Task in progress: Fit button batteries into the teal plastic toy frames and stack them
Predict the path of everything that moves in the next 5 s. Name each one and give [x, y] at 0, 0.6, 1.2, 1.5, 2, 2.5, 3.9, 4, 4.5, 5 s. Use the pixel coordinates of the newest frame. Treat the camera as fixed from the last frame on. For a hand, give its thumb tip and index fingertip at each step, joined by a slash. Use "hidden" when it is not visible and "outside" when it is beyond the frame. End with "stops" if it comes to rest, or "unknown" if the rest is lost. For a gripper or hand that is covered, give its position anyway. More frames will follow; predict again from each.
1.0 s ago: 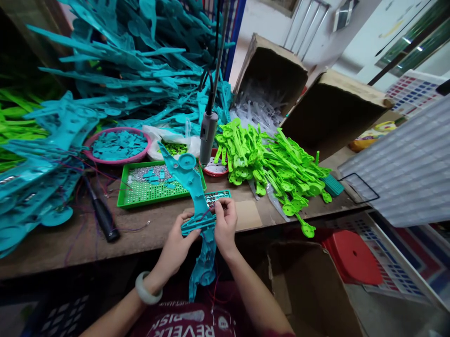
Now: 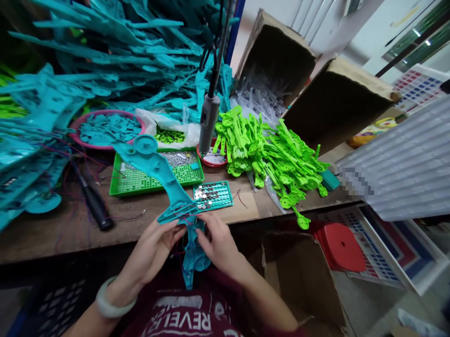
teal plastic toy frame with wires: [181, 208] [116, 202] [84, 195] [79, 192] [125, 192] [115, 197] [169, 222] [156, 223] [169, 225] [143, 210]
left hand: [179, 219]/[181, 213] [152, 192]/[148, 181] [107, 182]/[121, 175] [111, 180]/[126, 171] [141, 188]/[162, 195] [137, 198]/[154, 196] [195, 240]/[197, 235] [184, 237]/[185, 231] [181, 258]/[187, 248] [178, 243]/[173, 245]
right hand: [199, 231]/[193, 217] [182, 239]/[185, 236] [190, 233]/[192, 234] [205, 220]/[204, 221] [219, 196]/[211, 189] [182, 232]/[186, 236] [194, 198]/[184, 190] [207, 197]/[200, 196] [210, 202]/[209, 203] [210, 204]/[209, 206]

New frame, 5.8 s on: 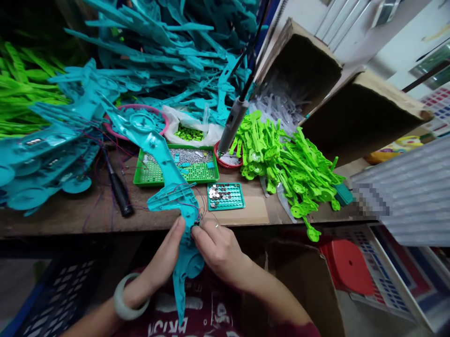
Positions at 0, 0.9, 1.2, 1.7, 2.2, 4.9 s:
teal plastic toy frame with wires: [177, 194] [178, 195] [178, 195] [179, 196] [164, 194] hidden
left hand: [186, 215]/[194, 216] [188, 220]/[195, 214] [184, 216]/[203, 234] [185, 216]/[196, 216] [191, 218]/[192, 219] unknown
right hand: [197, 235]/[190, 235] [208, 231]/[204, 231] [222, 210]/[219, 207] [196, 236]/[190, 233] [225, 197]/[226, 198] [183, 266]/[188, 244]

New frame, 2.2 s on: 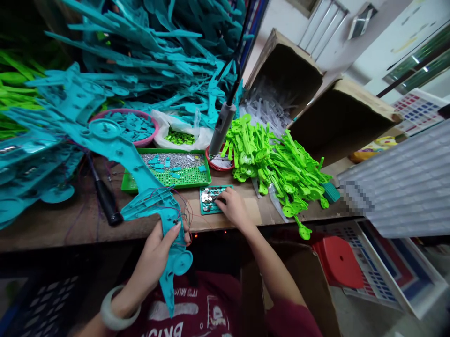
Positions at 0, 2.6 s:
right hand: [218, 199]/[218, 200] [174, 271]/[178, 248]

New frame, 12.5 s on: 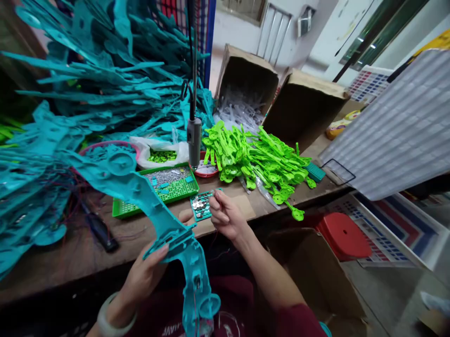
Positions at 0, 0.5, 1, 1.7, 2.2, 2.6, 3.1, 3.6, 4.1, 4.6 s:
teal plastic toy frame with wires: [171, 234] [173, 221] [187, 208] [185, 221] [191, 223] [194, 222] [198, 221] [202, 218] stops
left hand: [173, 236]/[185, 222] [172, 223]/[177, 217] [187, 215]/[189, 208] [186, 227]/[187, 226] [192, 234]/[192, 227] [195, 231]/[192, 224] [199, 228]/[196, 220] [203, 226]/[198, 217] [207, 225]/[203, 218] [204, 226]/[198, 221]
right hand: [210, 192]/[214, 201] [198, 232]/[190, 234] [212, 215]/[206, 211] [204, 236]/[206, 249] [205, 235]/[208, 245] [207, 238]/[204, 242] [213, 237]/[209, 239] [215, 234]/[212, 235] [214, 232]/[211, 234] [207, 226]/[209, 222]

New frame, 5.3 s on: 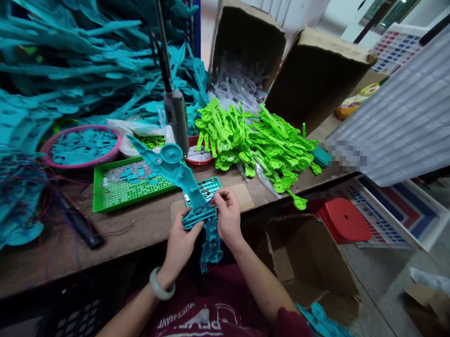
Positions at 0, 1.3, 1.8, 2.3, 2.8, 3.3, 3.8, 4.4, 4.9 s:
teal plastic toy frame with wires: [199, 210] [192, 206] [128, 204] [47, 244] [163, 215] [176, 226] [182, 231] [146, 212] [153, 211]
left hand: [202, 218]/[194, 207] [178, 234]/[184, 217] [176, 223]/[180, 221] [138, 228]/[142, 225] [194, 242]/[200, 225] [202, 250]/[205, 254] [206, 253]/[208, 256] [173, 228]/[182, 227] [182, 231]/[183, 227]
right hand: [216, 192]/[216, 195] [210, 183]/[211, 182] [196, 201]/[196, 198] [191, 235]/[188, 240] [173, 236]/[159, 241] [195, 214]/[191, 209] [183, 188]/[186, 191] [194, 199]/[198, 190] [184, 219]/[184, 206]

